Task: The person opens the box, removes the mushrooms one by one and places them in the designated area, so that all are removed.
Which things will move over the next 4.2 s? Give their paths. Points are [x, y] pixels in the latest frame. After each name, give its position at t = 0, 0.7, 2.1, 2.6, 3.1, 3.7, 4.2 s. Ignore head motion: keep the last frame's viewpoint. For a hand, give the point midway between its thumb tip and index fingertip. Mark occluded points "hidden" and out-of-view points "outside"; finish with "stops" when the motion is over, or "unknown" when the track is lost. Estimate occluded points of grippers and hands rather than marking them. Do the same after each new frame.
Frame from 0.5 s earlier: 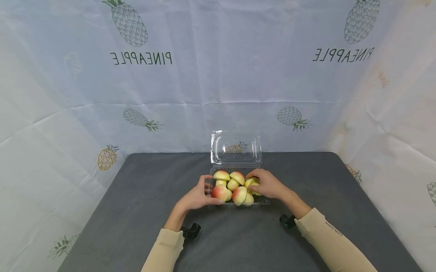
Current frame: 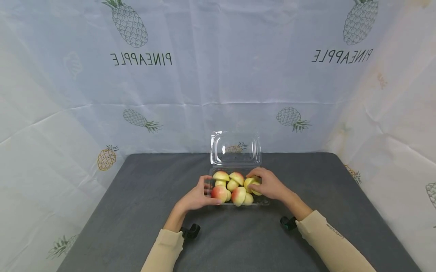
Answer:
yellow toy mushroom: [253, 186] [256, 180] [275, 173] [269, 172] [270, 174] stops
right hand: [247, 184] [253, 176] [276, 167] [277, 171] stops

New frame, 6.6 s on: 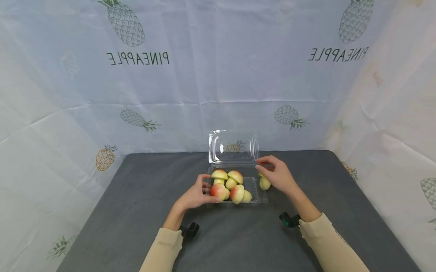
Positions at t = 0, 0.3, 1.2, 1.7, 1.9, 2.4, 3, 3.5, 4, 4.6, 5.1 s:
yellow toy mushroom with red-tipped cap: [233, 179] [233, 179] [233, 179] [233, 179] [233, 179] [232, 180] [234, 178] [238, 174] [244, 173] [257, 172] [266, 171]
right hand: [257, 166] [254, 165] [242, 168] [237, 172] [235, 172] [232, 175] [233, 172] [237, 169] [244, 168] [259, 166] [270, 167]

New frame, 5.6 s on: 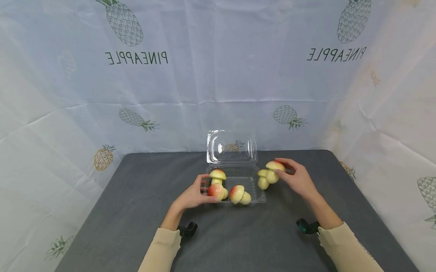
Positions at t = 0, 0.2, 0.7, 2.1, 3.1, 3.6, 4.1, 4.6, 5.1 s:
yellow toy mushroom with red-tipped cap: [274, 172] [278, 171] [282, 173] [282, 179] stops
right hand: [277, 166] [280, 165] [285, 167] [282, 173] [283, 169] [279, 168] [269, 169] [260, 173] [253, 177]

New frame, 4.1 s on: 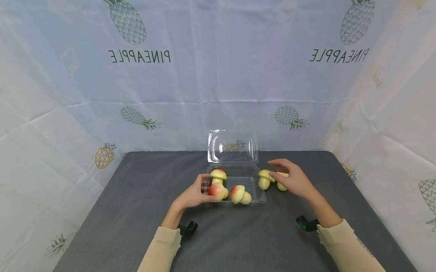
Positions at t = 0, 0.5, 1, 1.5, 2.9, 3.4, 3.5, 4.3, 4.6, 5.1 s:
yellow toy mushroom with red-tipped cap: [240, 195] [240, 195] [240, 195] [240, 195] [240, 195] [240, 195] [240, 195] [242, 191] [244, 188] [250, 185]
right hand: [270, 169] [261, 173] [254, 177] [247, 180] [234, 189] [233, 192] [233, 192] [236, 188] [239, 185] [247, 180]

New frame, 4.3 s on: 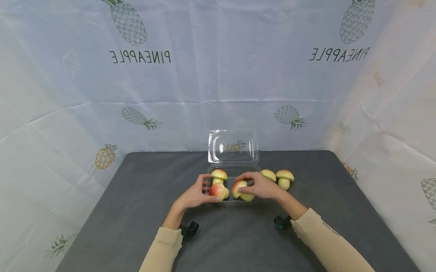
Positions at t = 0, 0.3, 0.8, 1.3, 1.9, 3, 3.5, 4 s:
yellow toy mushroom with red-tipped cap: [243, 190] [245, 188] [251, 185] [261, 180] [272, 178] [295, 177] [301, 178] [306, 176]
right hand: [237, 187] [240, 185] [248, 180] [260, 175] [273, 172] [298, 170] [306, 172] [312, 170]

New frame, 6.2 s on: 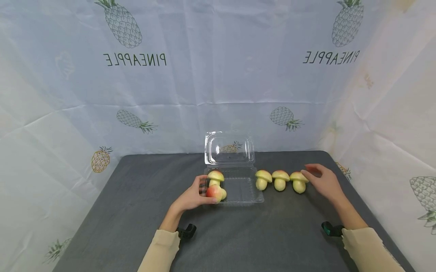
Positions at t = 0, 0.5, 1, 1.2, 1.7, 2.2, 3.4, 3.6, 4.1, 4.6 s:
right hand: [307, 170] [299, 167] [288, 167] [283, 167] [271, 168] [259, 170] [235, 177] [232, 179] [224, 184] [218, 189]

